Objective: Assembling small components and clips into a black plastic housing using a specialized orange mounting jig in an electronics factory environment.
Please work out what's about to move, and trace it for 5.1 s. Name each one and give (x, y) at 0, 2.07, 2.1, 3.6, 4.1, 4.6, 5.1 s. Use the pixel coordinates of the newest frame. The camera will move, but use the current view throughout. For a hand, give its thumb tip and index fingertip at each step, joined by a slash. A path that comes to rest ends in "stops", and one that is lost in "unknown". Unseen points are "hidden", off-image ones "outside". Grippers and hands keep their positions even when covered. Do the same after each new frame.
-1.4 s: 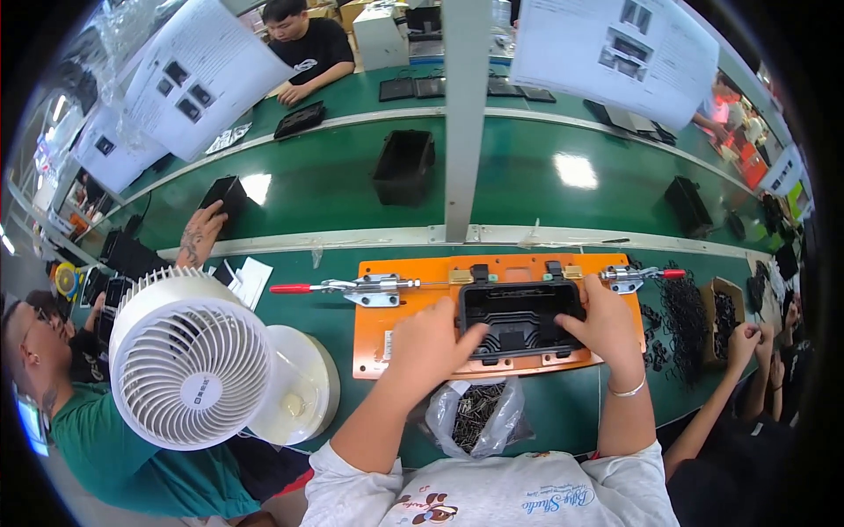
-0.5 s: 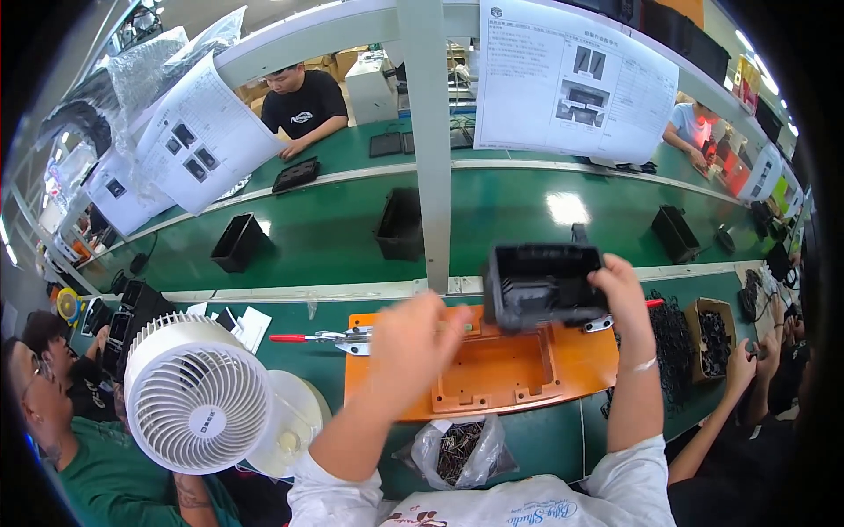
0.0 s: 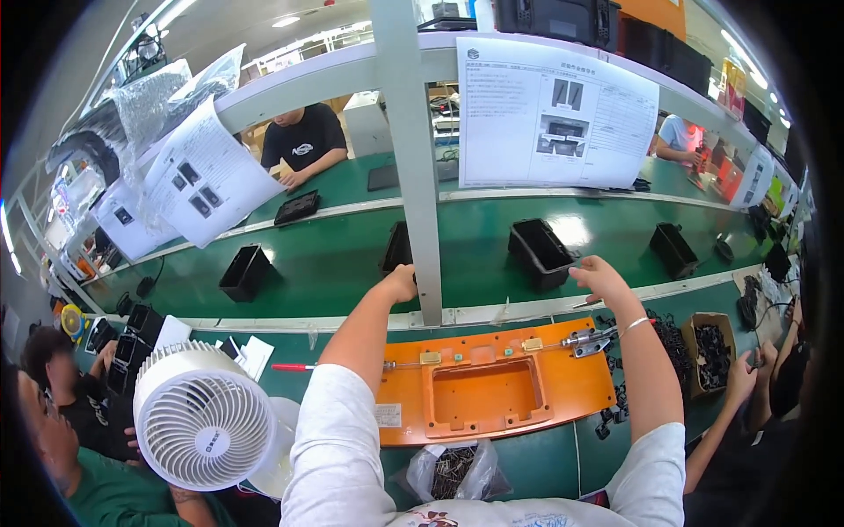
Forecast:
black plastic housing: (397, 248) (492, 387) stops
small black latch clip: hidden hidden hidden (490, 426) (532, 337) (518, 341) (522, 341)
small black latch clip: hidden hidden hidden (471, 425) (414, 395) (410, 381) (451, 351)
left hand: (420, 286)/(421, 267) (465, 431)/(449, 383) (465, 430)/(448, 381) (471, 430)/(478, 425) (412, 398)/(419, 383) (404, 379)/(401, 371) (453, 349)/(447, 344)
right hand: (572, 270)/(582, 264) (636, 367)/(649, 357) (635, 369)/(647, 359) (486, 438)/(488, 420) (533, 337)/(534, 327) (523, 345)/(527, 334) (516, 376)/(529, 359)

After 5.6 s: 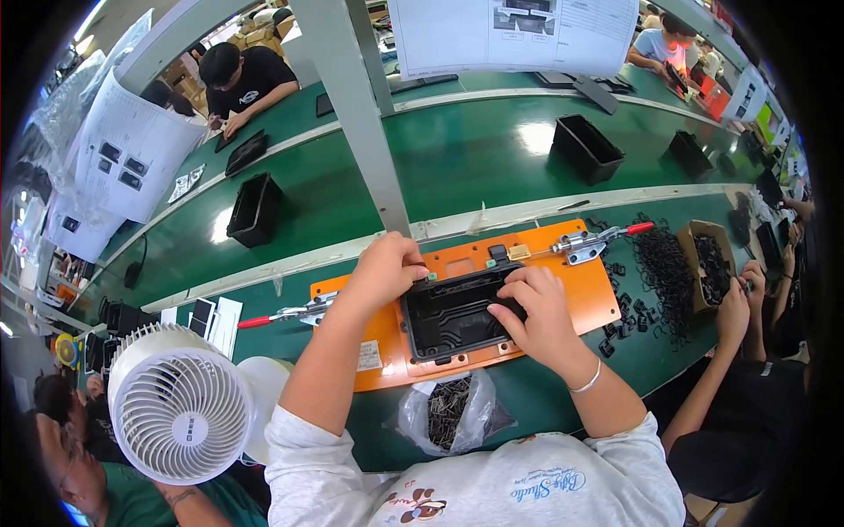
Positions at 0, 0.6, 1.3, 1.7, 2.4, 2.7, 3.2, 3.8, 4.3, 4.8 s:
red-handled toggle clamp lever: (634, 229) (634, 229) (634, 229) (634, 229) (628, 226) (635, 210) (648, 210) (632, 227) stops
red-handled toggle clamp lever: (259, 321) (259, 321) (259, 321) (259, 321) (259, 321) (259, 321) (259, 321) (244, 319) (251, 311) (313, 290)
left hand: (423, 274)/(414, 267) (444, 413)/(445, 404) (442, 418)/(441, 412) (406, 321)/(410, 312) (466, 289)/(445, 240) (470, 295)/(453, 246) (398, 305)/(372, 277) (245, 308)/(252, 308) (217, 268)/(240, 289) (337, 254)/(333, 285)
right hand: (497, 311)/(507, 297) (457, 413)/(456, 406) (530, 254)/(531, 250) (537, 267)/(534, 253) (658, 212)/(633, 217) (650, 172)/(643, 195) (654, 169)/(661, 174) (417, 275)/(420, 259) (416, 276)/(424, 264) (428, 299)/(424, 263)

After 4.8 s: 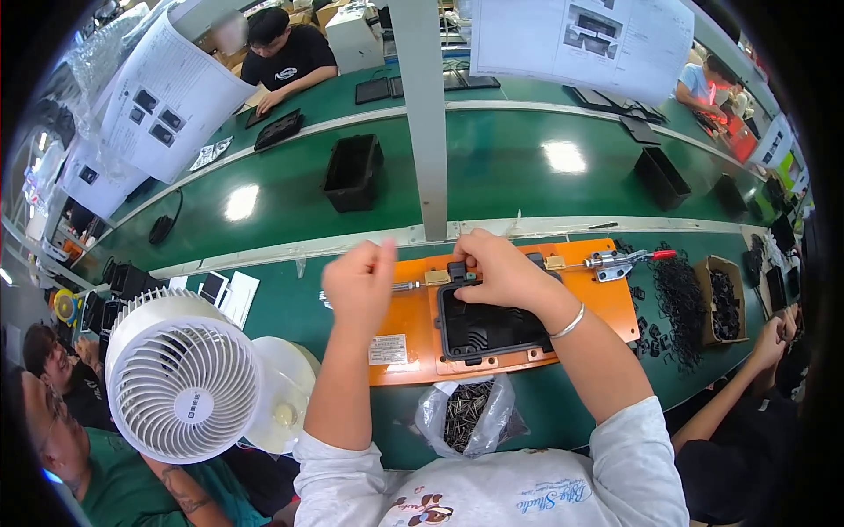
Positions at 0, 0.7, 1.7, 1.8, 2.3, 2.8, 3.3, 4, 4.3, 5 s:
black plastic housing: (493, 323) (493, 323) (493, 323) (493, 323) (493, 323) (526, 311) (534, 307) (616, 160) stops
black plastic housing: (353, 173) (353, 173) (353, 173) (353, 173) (353, 173) (353, 173) (353, 173) (430, 159) (401, 172) (498, 315)
red-handled toggle clamp lever: (359, 270) (288, 281) hidden hidden (305, 294) (278, 302) stops
small black latch clip: (534, 260) hidden hidden hidden hidden (569, 236) (581, 221) hidden hidden hidden
small black latch clip: (456, 270) (467, 270) (464, 271) (464, 271) (461, 269) (475, 266) (489, 270) hidden hidden hidden
left hand: (382, 237)/(372, 270) (271, 230)/(288, 264) (405, 244)/(393, 271) (398, 244)/(387, 274) (284, 279)/(264, 276) (475, 333)/(446, 341) (499, 343)/(463, 352) (423, 176)/(425, 170) (404, 206)/(388, 194) (425, 370)/(437, 354)
right hand: (462, 297)/(464, 261) (473, 272)/(476, 265) (469, 268)/(474, 263) (470, 270)/(476, 265) (517, 271)/(529, 255) (580, 295)/(594, 294) (591, 271)/(600, 275) (584, 211)/(588, 196) (591, 271)/(597, 235) (551, 342)/(549, 335)

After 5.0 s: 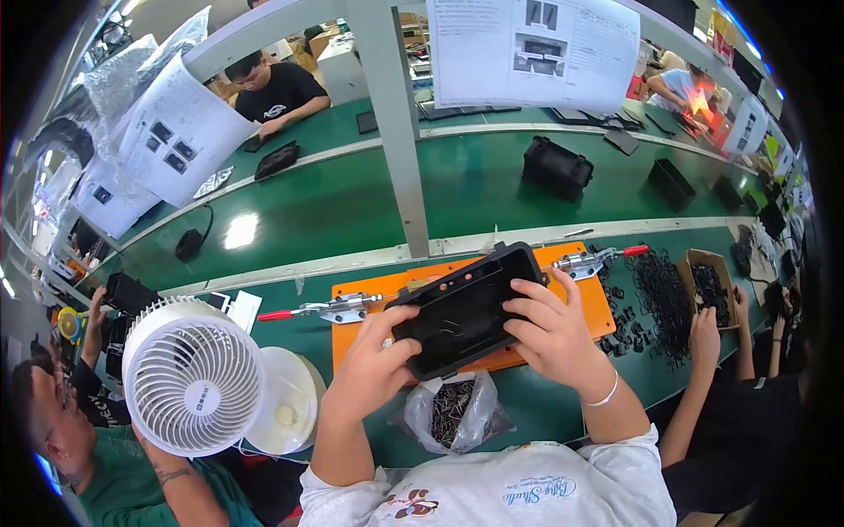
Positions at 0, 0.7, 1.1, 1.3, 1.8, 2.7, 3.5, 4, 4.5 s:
left hand: (406, 365)/(415, 348) (432, 404)/(431, 394) (437, 421)/(442, 414) (436, 414)/(441, 406) (410, 318)/(407, 312) (405, 292)/(407, 284) (475, 362)/(481, 348) (537, 398)/(541, 397) (517, 443)/(522, 424)
right hand: (519, 335)/(515, 327) (479, 393)/(483, 373) (465, 418)/(462, 412) (509, 333)/(508, 328) (555, 280)/(557, 260) (625, 326)/(633, 322) (624, 337)/(629, 334) (553, 417)/(553, 407) (603, 368)/(617, 358)

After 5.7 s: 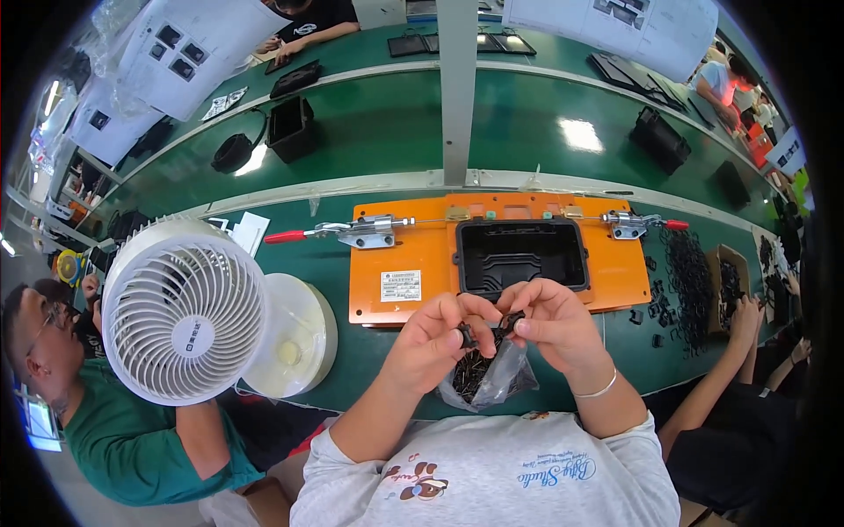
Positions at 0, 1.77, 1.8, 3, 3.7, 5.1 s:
small black latch clip: (510, 323) (598, 197) (596, 191) (555, 208) stops
small black latch clip: (467, 336) (459, 307) (456, 302) (475, 213) hidden (474, 211)
left hand: (458, 336)/(453, 332) (456, 314)/(454, 291) (454, 309)/(452, 287) (472, 212)/(470, 205) (545, 236)/(532, 186) (277, 233)/(283, 231)
right hand: (518, 327)/(518, 305) (598, 208)/(610, 200) (593, 205)/(604, 195) (599, 226)/(604, 207) (702, 230)/(679, 229) (472, 215)/(478, 204)

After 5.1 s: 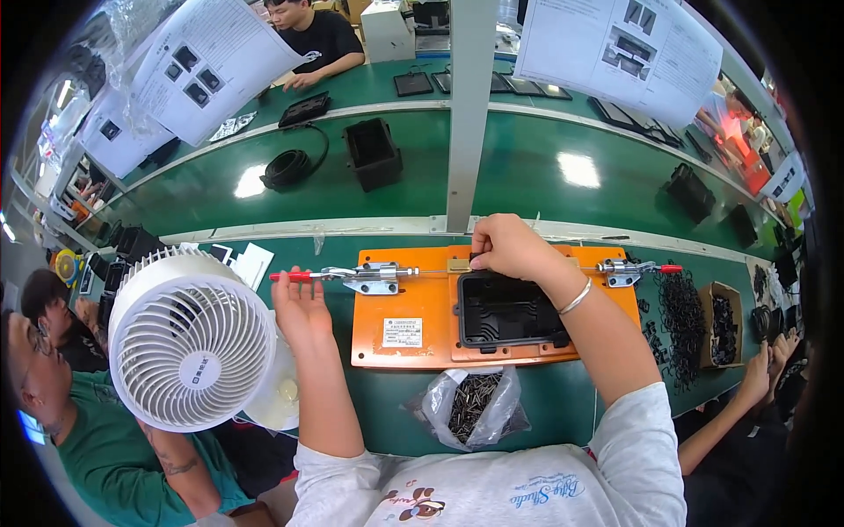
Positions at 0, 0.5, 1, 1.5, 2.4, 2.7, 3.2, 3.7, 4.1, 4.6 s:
black plastic housing: (512, 310) (512, 310) (512, 310) (512, 310) (523, 309) (541, 305) (535, 308) (544, 295) (587, 179) (597, 165)
black plastic housing: (373, 153) (373, 153) (373, 153) (373, 153) (373, 153) (373, 153) (373, 153) (373, 153) (373, 153) (456, 148)
red-handled toggle clamp lever: (294, 277) (301, 254) (382, 246) (338, 260) (294, 277) stops
small black latch clip: (553, 260) (553, 260) (553, 260) (553, 260) (553, 260) (591, 238) (602, 237) (606, 223) hidden hidden
small black latch clip: (475, 261) (479, 264) (479, 264) (482, 266) (484, 264) (511, 238) (549, 251) (508, 244) hidden hidden
left hand: (283, 272)/(287, 269) (274, 223)/(288, 234) (405, 233)/(387, 257) (319, 216)/(333, 242) (479, 319)/(454, 319) (499, 324)/(466, 332) (504, 356)/(468, 368) (491, 333)/(457, 337) (438, 198)/(426, 195) (456, 174)/(454, 174)
right hand: (473, 265)/(479, 254) (478, 288)/(479, 252) (478, 286)/(479, 252) (487, 263)/(491, 258) (571, 308)/(593, 299) (595, 290)/(606, 297) (594, 280)/(605, 289) (617, 266)/(631, 277) (609, 183)/(615, 190) (624, 271)/(642, 229)

